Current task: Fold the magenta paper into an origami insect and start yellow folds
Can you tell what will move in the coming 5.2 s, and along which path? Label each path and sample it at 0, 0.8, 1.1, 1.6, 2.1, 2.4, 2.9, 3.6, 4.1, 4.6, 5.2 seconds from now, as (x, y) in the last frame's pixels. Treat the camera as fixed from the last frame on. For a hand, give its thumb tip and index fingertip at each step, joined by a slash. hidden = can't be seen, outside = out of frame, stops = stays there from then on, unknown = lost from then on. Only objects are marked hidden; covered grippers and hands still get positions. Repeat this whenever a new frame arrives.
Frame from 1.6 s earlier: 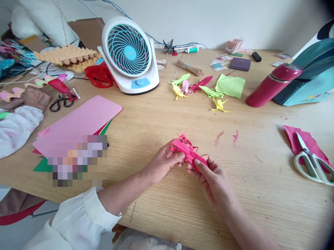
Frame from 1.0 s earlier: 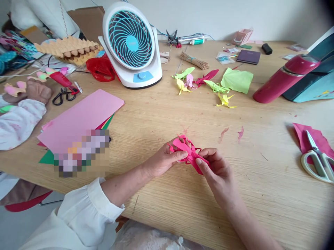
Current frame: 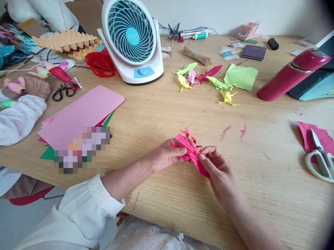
magenta origami insect: (190, 153) (189, 153) (189, 151) (190, 151) (191, 152) (196, 153) (191, 154) (197, 149) (196, 149) (197, 152) (198, 152)
left hand: (189, 150)/(194, 146) (190, 150)/(194, 148) (189, 148)/(194, 146) (193, 150)/(197, 148) (191, 149)/(196, 146) (190, 145)/(196, 145) (192, 147)/(194, 151) (192, 147)/(191, 136) (196, 150)/(196, 149) (190, 141)/(194, 150) (188, 141)/(195, 149)
right hand: (200, 155)/(202, 155) (199, 158)/(199, 157) (198, 160)/(196, 158) (198, 162)/(195, 157) (200, 161)/(197, 153) (202, 159)/(205, 154) (197, 157)/(199, 165) (210, 149)/(207, 153) (207, 151)/(205, 153) (206, 151)/(204, 154) (208, 150)/(207, 148)

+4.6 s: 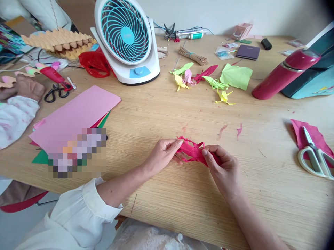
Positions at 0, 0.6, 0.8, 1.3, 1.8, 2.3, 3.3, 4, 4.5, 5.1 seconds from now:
magenta origami insect: (194, 151) (196, 152) (198, 150) (199, 159) (196, 156) (196, 156) (194, 155) (193, 155) (200, 150) (182, 137)
left hand: (187, 141)/(191, 150) (185, 141)/(193, 149) (182, 139)/(191, 148) (191, 152)/(188, 160) (182, 156)/(181, 162) (182, 156)/(181, 163) (183, 144)/(184, 147) (185, 159)/(181, 160) (198, 158)/(196, 154) (184, 143)/(183, 141)
right hand: (203, 150)/(201, 153) (205, 150)/(204, 147) (211, 147)/(209, 144) (207, 149)/(207, 143) (216, 141)/(216, 135) (212, 160)/(209, 158) (211, 158)/(208, 158) (200, 162)/(202, 169) (210, 156)/(210, 167) (212, 157)/(211, 160)

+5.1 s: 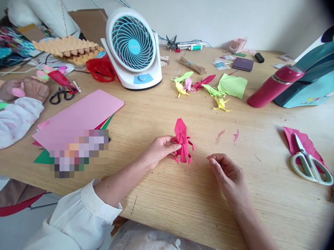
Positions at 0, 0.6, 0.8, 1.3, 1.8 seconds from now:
magenta origami insect: (182, 140) (166, 106) (163, 101) (165, 100) (172, 91)
left hand: (185, 146)/(183, 144) (169, 110)/(167, 109) (165, 104)/(164, 103) (164, 104)/(165, 101) (171, 94)/(171, 92)
right hand: (210, 160)/(209, 164) (202, 164)/(199, 168) (199, 167)/(196, 169) (176, 89)/(176, 82) (183, 92)/(185, 87)

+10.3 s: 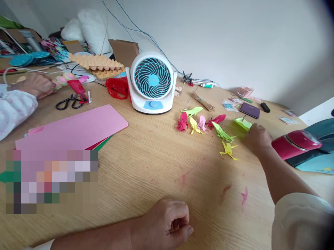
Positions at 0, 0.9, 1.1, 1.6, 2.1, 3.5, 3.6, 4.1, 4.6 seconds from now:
yellow-green paper sheet: (243, 124) (191, 199) (187, 195) (183, 193) (187, 201) (193, 218) (193, 221) (180, 208) (176, 210)
left hand: (189, 233)/(180, 231) (174, 185)/(181, 180) (178, 193)/(176, 181) (175, 189)/(172, 180) (173, 187)/(168, 187) outside/(199, 240) (170, 247)/(189, 249) (153, 209)/(175, 225) (146, 205)/(174, 207)
right hand: (244, 126)/(248, 126) outside/(202, 244) (213, 243)/(200, 234) outside/(196, 248) outside outside/(197, 249) outside (211, 231)/(202, 225) (213, 242)/(205, 240)

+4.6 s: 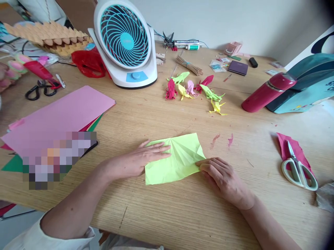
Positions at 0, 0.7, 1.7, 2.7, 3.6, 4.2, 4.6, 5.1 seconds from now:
left hand: (149, 162)/(173, 158) (143, 147)/(158, 153) (178, 168)/(172, 173) (183, 156)/(178, 159) (178, 160)/(177, 163) stops
right hand: (205, 173)/(199, 172) (201, 180)/(196, 179) (206, 182)/(205, 179) (210, 178)/(210, 179) (213, 176)/(212, 177) (221, 189)/(214, 176) (216, 196)/(214, 173) (215, 194)/(214, 171)

